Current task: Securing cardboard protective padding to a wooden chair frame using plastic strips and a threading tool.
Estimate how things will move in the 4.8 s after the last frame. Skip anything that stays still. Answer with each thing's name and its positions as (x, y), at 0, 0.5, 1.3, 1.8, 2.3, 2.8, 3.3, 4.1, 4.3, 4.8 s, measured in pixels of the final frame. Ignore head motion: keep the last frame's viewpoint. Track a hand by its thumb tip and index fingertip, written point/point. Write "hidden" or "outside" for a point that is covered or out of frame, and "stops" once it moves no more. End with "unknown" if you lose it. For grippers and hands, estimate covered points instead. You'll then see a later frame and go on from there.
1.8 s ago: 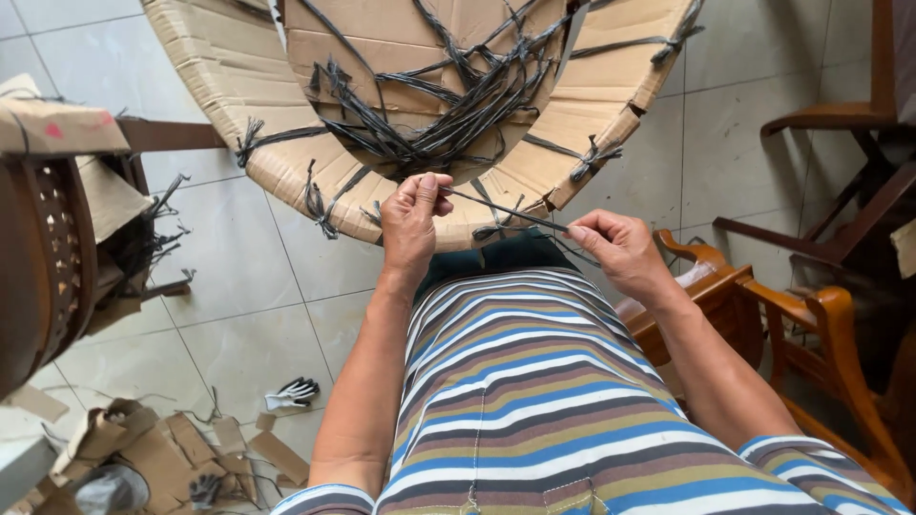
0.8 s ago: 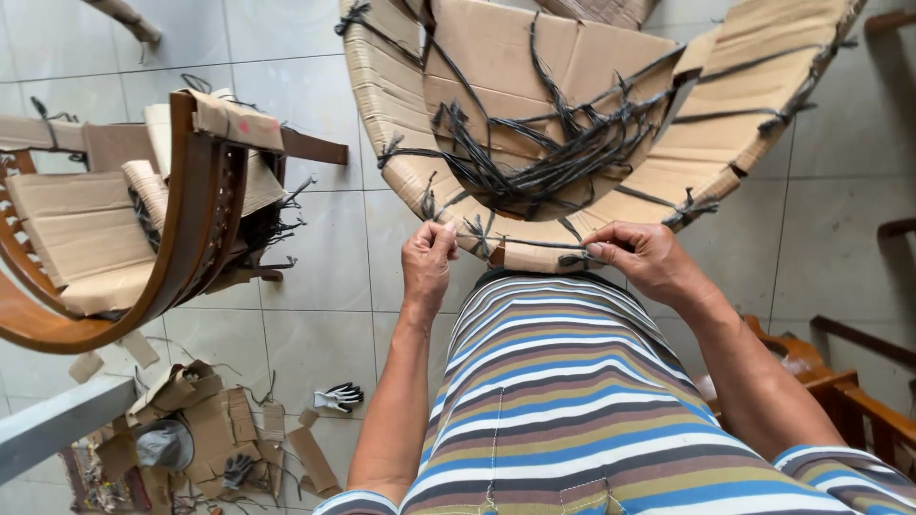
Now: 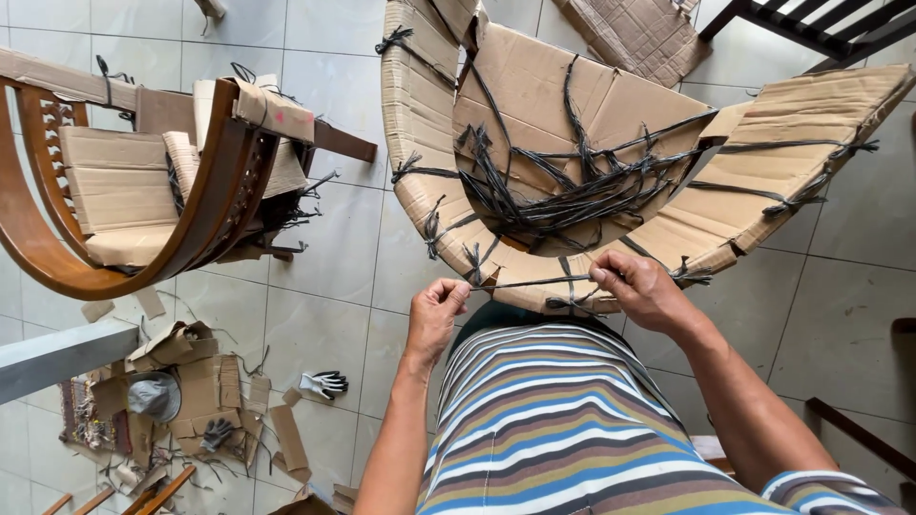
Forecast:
black plastic strip: (532, 282) (438, 291) (410, 250) (508, 209) (481, 231) (480, 188) (358, 82) (386, 49) (396, 71) (401, 90)
left hand: (468, 283)/(469, 288) (423, 266)/(427, 299) (334, 261)/(336, 265) (323, 166)/(331, 177) (412, 142)/(418, 149) (447, 123)/(454, 133) (306, 69)/(321, 81) (379, 45)/(393, 44) (370, 91)/(382, 75) (402, 95)/(407, 93)
right hand: (592, 273)/(593, 280) (456, 274)/(447, 242) (414, 246)/(415, 246) (520, 108)/(521, 107) (457, 132)/(458, 136) (462, 131)/(463, 140) (456, 98)/(450, 114) (386, 80)/(376, 87) (378, 63)/(368, 74) (400, 95)/(399, 82)

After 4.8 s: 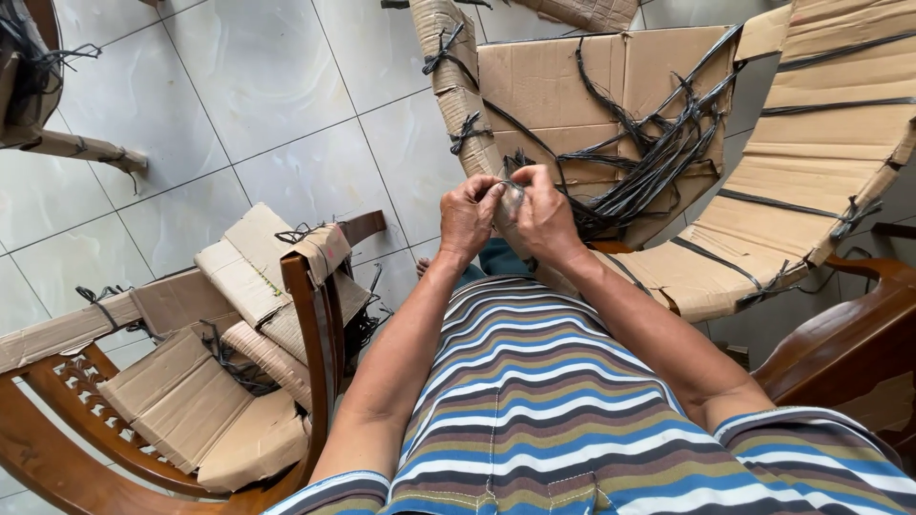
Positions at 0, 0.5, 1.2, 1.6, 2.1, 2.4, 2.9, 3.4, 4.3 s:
black plastic strip: (510, 185) (497, 186) (493, 182) (483, 196) (479, 199) (484, 196) (493, 188) (516, 188) (499, 182)
left hand: (502, 186)/(505, 181) (497, 191)/(505, 179) (490, 187)/(497, 197) (477, 181)/(485, 191) (470, 185)/(468, 173) (483, 201)/(478, 201) (467, 206)/(464, 214) (505, 190)/(505, 190) (495, 177)/(498, 175)
right hand: (524, 194)/(515, 181) (498, 194)/(493, 186) (495, 184)/(493, 161) (482, 203)/(477, 186) (489, 200)/(487, 200) (491, 198)/(484, 202) (515, 178)/(516, 182) (541, 192)/(541, 200) (507, 175)/(503, 178)

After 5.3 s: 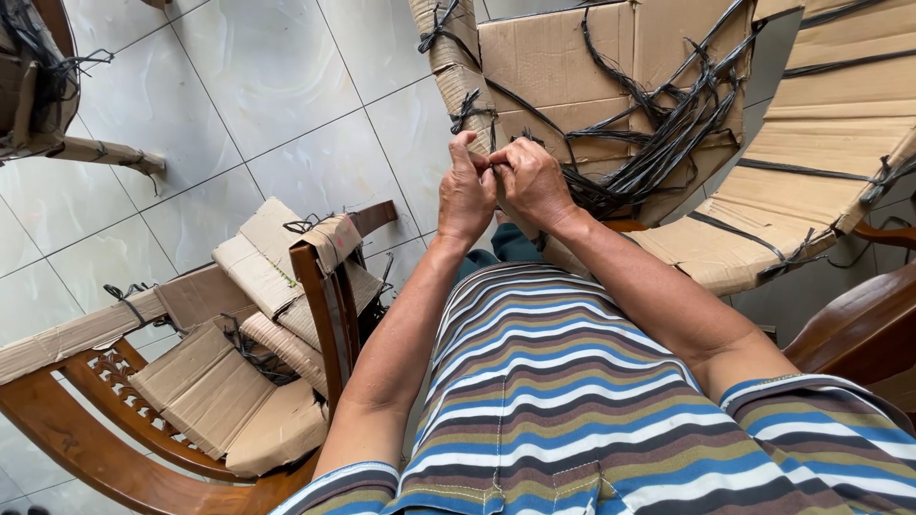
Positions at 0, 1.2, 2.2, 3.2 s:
black plastic strip: (490, 166) (496, 169) (524, 186) (524, 186)
cardboard-wrapped wooden chair: (634, 129) (634, 129) (658, 134) (673, 169)
left hand: (488, 176)/(474, 136) (488, 181)/(483, 188) (453, 311)/(450, 310) (495, 426)/(490, 409)
right hand: (499, 166)/(492, 161) (500, 156)/(504, 162) (612, 222)/(601, 218) (675, 243)/(669, 251)

